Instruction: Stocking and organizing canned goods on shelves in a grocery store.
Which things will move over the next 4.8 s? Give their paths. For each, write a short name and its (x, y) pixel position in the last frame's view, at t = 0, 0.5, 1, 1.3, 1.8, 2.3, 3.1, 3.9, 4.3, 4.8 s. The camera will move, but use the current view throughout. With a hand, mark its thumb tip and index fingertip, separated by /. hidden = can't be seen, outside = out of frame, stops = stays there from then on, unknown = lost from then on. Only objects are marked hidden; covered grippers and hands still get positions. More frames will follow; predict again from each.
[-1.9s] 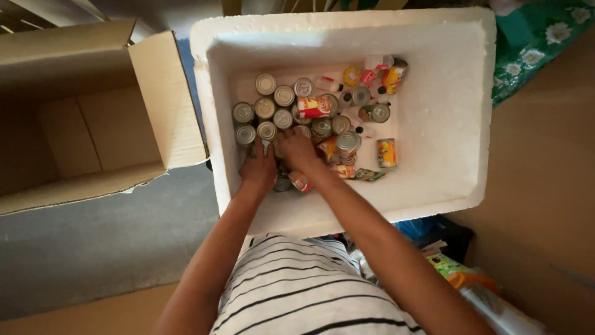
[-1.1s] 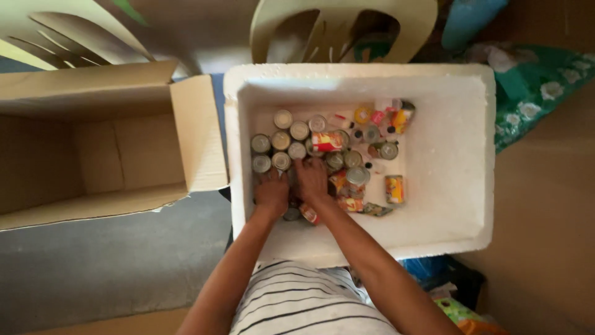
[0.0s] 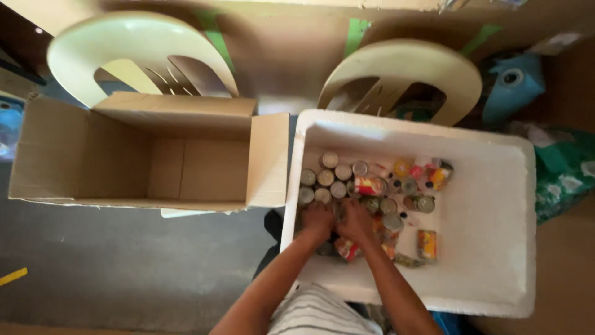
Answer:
red and yellow Lucky 7 can: hidden (330, 216) (323, 199) (324, 199) (321, 204) (334, 197) (341, 202) (350, 205) (362, 205) (374, 191)
red and white labeled can: (370, 186) (370, 186) (364, 180) (390, 159) (377, 158) (379, 163) (379, 163) (379, 163) (379, 163) hidden
left hand: (327, 223)/(325, 205) (339, 230)/(331, 199) (334, 210)/(314, 191) (337, 208)/(313, 186) (332, 212)/(307, 191) (346, 208)/(330, 184) (338, 204)/(333, 190) (352, 223)/(356, 195) (361, 236)/(342, 187) (367, 224)/(348, 166)
right hand: (335, 218)/(340, 197) (333, 211)/(333, 194) (368, 189)/(368, 173) (388, 168)/(399, 152) (370, 166)/(372, 147) (342, 197)/(339, 179) (353, 193)/(346, 185) (364, 210)/(346, 186) (374, 230)/(366, 177) (379, 215)/(386, 170)

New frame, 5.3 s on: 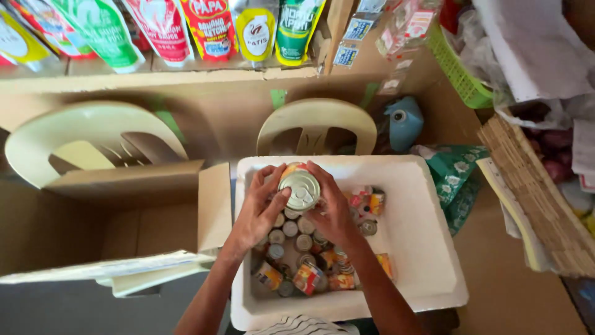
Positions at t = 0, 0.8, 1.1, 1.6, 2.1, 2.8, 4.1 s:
red and yellow Lucky 7 can: (298, 187) (219, 16) outside hidden hidden hidden outside
left hand: (288, 196)/(284, 168) (192, 64)/outside unknown
right hand: (297, 208)/(310, 165) (206, 52)/outside outside unknown

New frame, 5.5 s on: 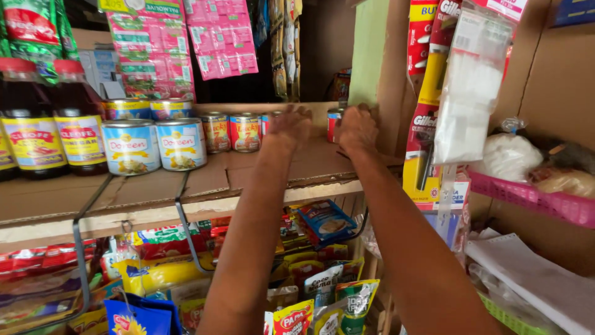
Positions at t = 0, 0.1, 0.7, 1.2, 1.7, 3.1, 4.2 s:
red and yellow Lucky 7 can: (355, 130) (358, 132) (325, 124) (306, 132) stops
left hand: (297, 138)/(306, 114) (314, 134)/(317, 129) (290, 122)/(286, 115) (287, 124)/(287, 115) (298, 126)/(309, 113) (294, 129)/(300, 115) (242, 127)/(224, 114)
right hand: (339, 128)/(347, 120) (341, 123)/(350, 117) (319, 112)/(325, 105) (303, 121)/(308, 113) (322, 119)/(311, 102) (327, 114)/(324, 107) (305, 128)/(309, 118)

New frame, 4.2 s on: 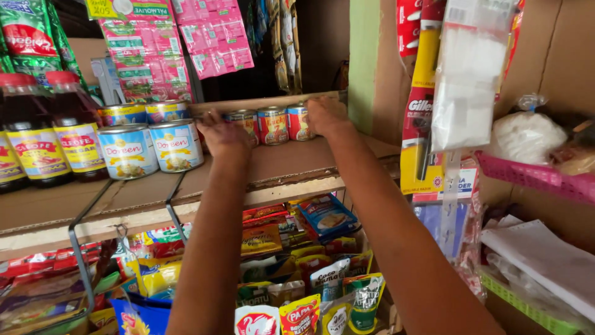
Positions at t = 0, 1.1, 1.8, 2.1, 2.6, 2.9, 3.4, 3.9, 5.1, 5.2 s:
left hand: (242, 124)/(224, 112) (234, 107)/(225, 86) (145, 131)/(137, 114) (176, 138)/(147, 105) (179, 132)/(168, 108) (181, 131)/(171, 109) (188, 147)/(174, 106) (253, 157)/(248, 115) outside outside
right hand: (306, 121)/(309, 111) (265, 122)/(255, 89) (204, 142)/(208, 123) (202, 149)/(203, 98) (205, 142)/(198, 107) (201, 144)/(199, 109) (205, 150)/(197, 96) (268, 171)/(261, 117) outside outside

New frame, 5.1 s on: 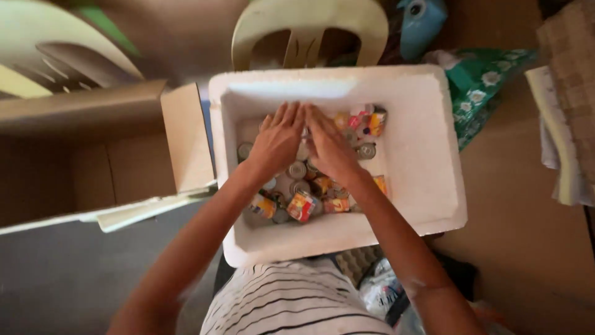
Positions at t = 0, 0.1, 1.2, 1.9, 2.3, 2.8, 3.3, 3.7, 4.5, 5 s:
red and yellow Lucky 7 can: (302, 207) (302, 207) (296, 176) (295, 174) (291, 173) (290, 179) (285, 171) (284, 158) (241, 14) hidden
left hand: (290, 137)/(301, 105) (286, 159)/(288, 136) (300, 184)/(297, 170) (291, 184)/(291, 165) (295, 189)/(281, 155) (291, 199)/(286, 162) (293, 190)/(279, 157) (290, 172)/(270, 139) (248, 62)/outside unknown
right hand: (307, 139)/(311, 103) (298, 160)/(294, 132) (297, 167)/(290, 163) (305, 156)/(304, 158) (303, 154)/(294, 154) (297, 165)/(288, 162) (297, 162)/(290, 151) (290, 162)/(292, 135) (270, 37)/outside unknown

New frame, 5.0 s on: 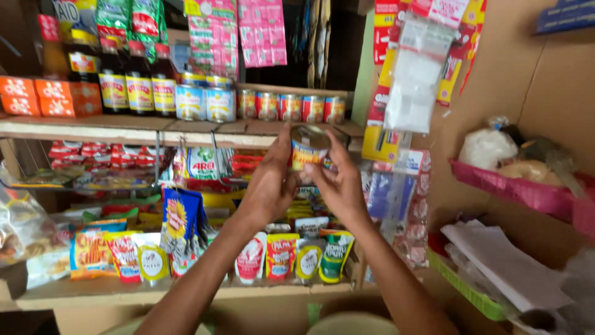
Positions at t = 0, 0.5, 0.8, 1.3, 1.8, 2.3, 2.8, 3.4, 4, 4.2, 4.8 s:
red and yellow Lucky 7 can: (310, 151) (264, 71) (258, 67) (263, 62) (265, 73) (259, 75) stops
left hand: (296, 175)/(285, 124) (258, 92)/(242, 47) (249, 85)/(235, 37) (240, 85)/(247, 52) (254, 87)/(256, 70) (245, 88)/(251, 78) (243, 87)/(246, 79) (239, 84)/(245, 72) (237, 84)/(242, 71) (238, 85)/(242, 71) (238, 89)/(241, 73)
right hand: (309, 166)/(326, 131) (262, 82)/(286, 57) (253, 74)/(275, 50) (259, 65)/(278, 46) (269, 77)/(285, 60) (266, 83)/(274, 58) (266, 94)/(259, 56) (274, 86)/(269, 51) (271, 91)/(263, 56) (272, 93)/(264, 57) (273, 88)/(263, 56)

